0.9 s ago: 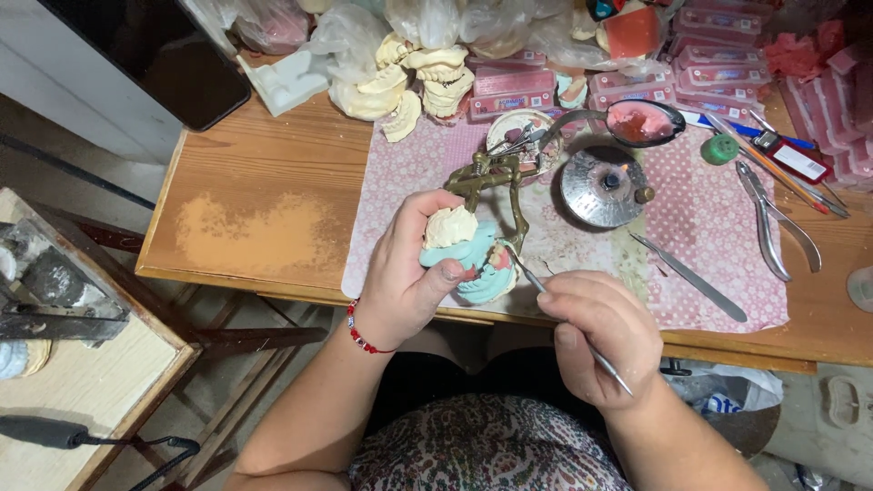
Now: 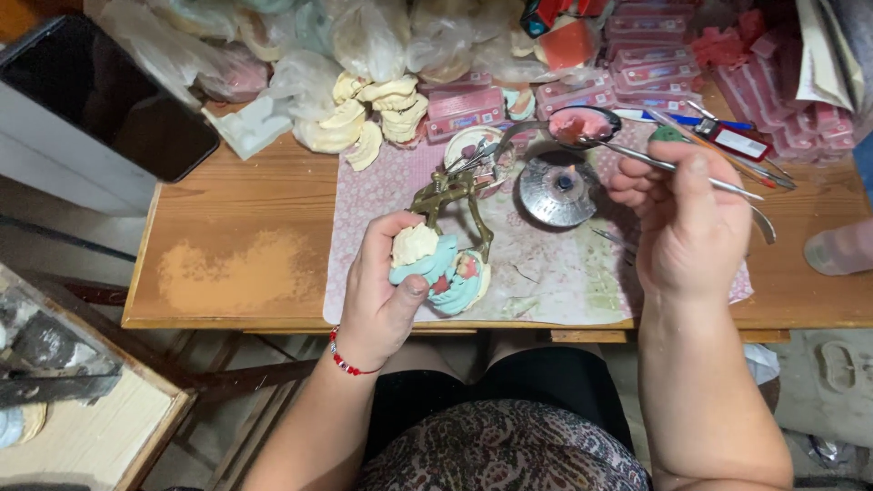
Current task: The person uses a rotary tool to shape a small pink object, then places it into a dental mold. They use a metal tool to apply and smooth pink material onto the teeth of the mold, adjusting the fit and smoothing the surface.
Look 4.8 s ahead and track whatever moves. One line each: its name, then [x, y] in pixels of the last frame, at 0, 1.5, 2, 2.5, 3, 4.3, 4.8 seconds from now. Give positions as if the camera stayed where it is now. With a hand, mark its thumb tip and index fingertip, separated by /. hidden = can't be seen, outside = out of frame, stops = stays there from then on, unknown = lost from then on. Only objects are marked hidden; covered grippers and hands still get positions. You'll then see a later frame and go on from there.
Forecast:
metal wax spatula with pointed end: [681, 170] [541, 324] [537, 335] [536, 336] [699, 184] [644, 230] [645, 229]
right hand: [692, 156]/[657, 152] [534, 337]/[516, 314] [530, 346]/[513, 323] [532, 348]/[512, 326] [696, 170]/[676, 163] [653, 238]/[634, 224] [764, 245]/[762, 243]

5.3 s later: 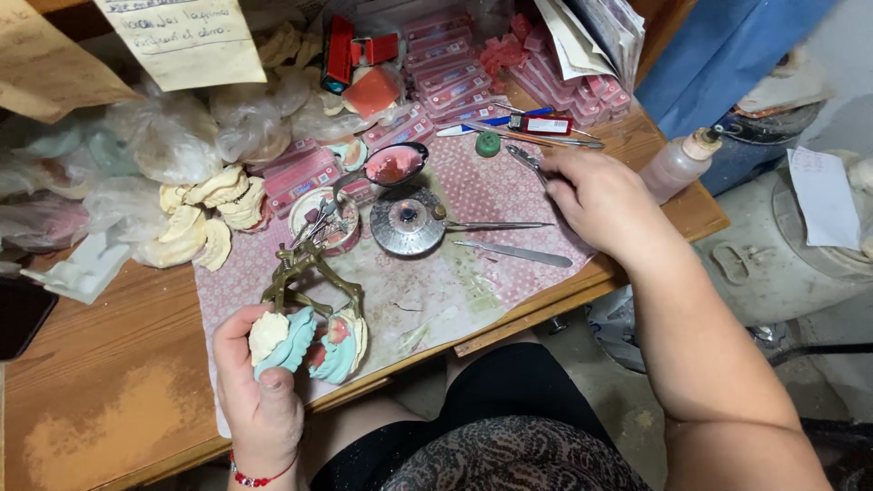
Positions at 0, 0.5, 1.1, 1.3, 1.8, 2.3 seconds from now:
slim metal dental carver: [557, 136] [557, 136] [545, 145] [545, 151] [549, 158] [411, 306]
left hand: [272, 378]/[267, 311] [270, 377]/[266, 312] [269, 380]/[264, 311] [272, 380]/[266, 312] [277, 375]/[273, 312] [320, 370]/[283, 307]
right hand: [552, 185]/[543, 162] [572, 151]/[550, 143] [576, 147]/[564, 138] [572, 159]/[567, 138] [573, 164]/[571, 159] [414, 305]/[425, 292]

